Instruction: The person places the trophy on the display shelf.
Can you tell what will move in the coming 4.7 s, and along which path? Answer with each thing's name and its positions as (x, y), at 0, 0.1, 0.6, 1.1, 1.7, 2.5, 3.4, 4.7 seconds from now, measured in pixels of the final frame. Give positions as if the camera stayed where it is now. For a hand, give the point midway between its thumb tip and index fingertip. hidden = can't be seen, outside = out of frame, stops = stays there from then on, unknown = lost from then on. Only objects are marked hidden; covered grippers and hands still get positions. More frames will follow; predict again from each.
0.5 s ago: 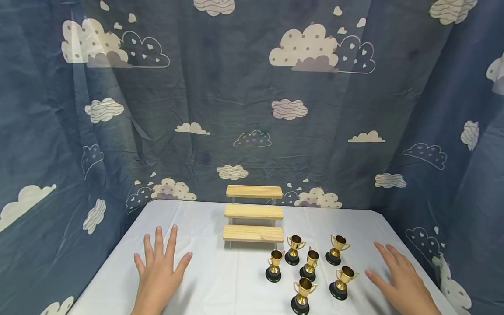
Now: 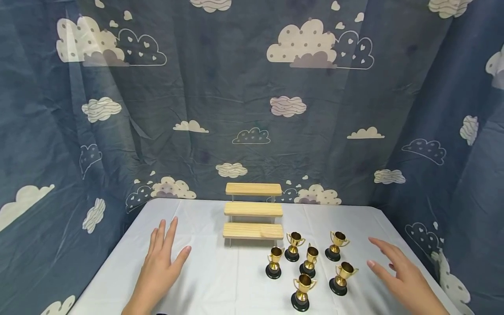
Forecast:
small gold trophy with black base: (341, 278) (341, 278) (341, 278) (341, 278) (341, 278) (342, 279) (342, 279) (341, 259)
left hand: (191, 231) (193, 227) (207, 212) (216, 206) (228, 221) (233, 228) stops
right hand: (371, 248) (369, 247) (357, 253) (348, 256) (346, 264) (348, 265) (348, 265) (346, 246)

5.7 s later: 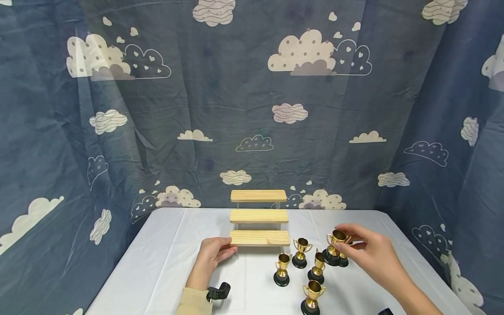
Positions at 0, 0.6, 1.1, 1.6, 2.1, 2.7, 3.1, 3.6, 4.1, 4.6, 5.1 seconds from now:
small gold trophy with black base: (335, 248) (321, 233) (310, 224) (296, 212) (288, 207) (274, 196) (269, 186) (264, 181) (261, 184) stops
right hand: (339, 235) (326, 220) (314, 211) (300, 200) (292, 195) (278, 184) (273, 175) (268, 170) (266, 173) stops

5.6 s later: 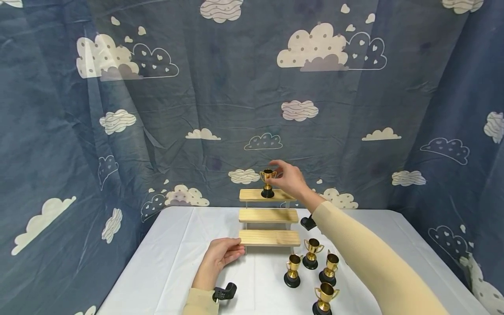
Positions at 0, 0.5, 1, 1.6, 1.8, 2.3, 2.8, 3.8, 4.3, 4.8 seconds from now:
right hand: (275, 171) (280, 172) (285, 175) (291, 191) (292, 198) (294, 216) (302, 231) (313, 242) (316, 245) (317, 246)

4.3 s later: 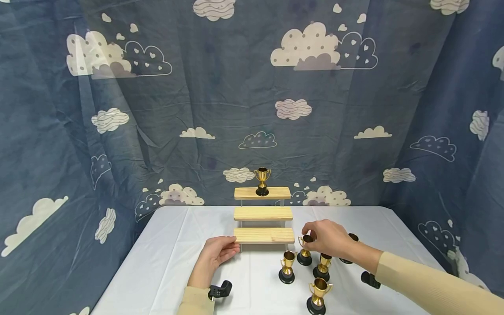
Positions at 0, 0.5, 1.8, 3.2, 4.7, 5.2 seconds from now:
small gold trophy with black base: (306, 250) (306, 250) (304, 247) (292, 237) (270, 215) (265, 208)
right hand: (310, 241) (311, 242) (310, 238) (301, 228) (279, 206) (274, 200)

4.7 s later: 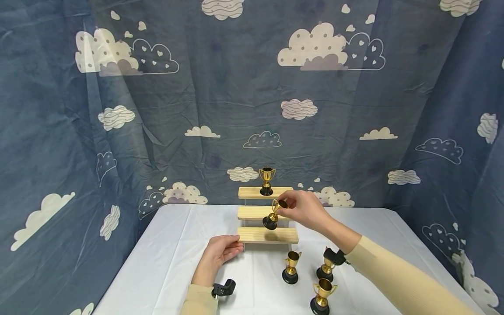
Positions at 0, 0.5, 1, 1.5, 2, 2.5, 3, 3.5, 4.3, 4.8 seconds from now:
small gold trophy with black base: (275, 215) (270, 208) (266, 202) (264, 199) (259, 197) (255, 200) (253, 200) stops
right hand: (284, 206) (279, 200) (275, 194) (272, 190) (267, 188) (262, 189) (260, 190) (259, 192) stops

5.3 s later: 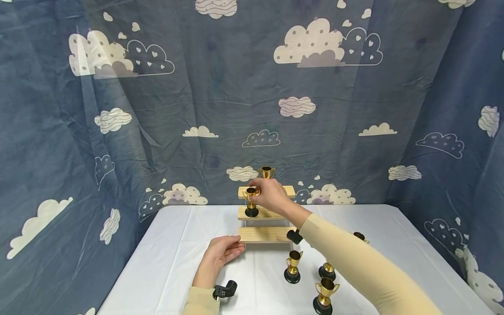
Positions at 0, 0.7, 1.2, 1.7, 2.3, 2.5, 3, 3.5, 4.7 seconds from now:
right hand: (256, 192) (263, 187) (271, 186) (278, 192) (284, 214) (285, 220) (290, 235) (292, 240) (296, 257)

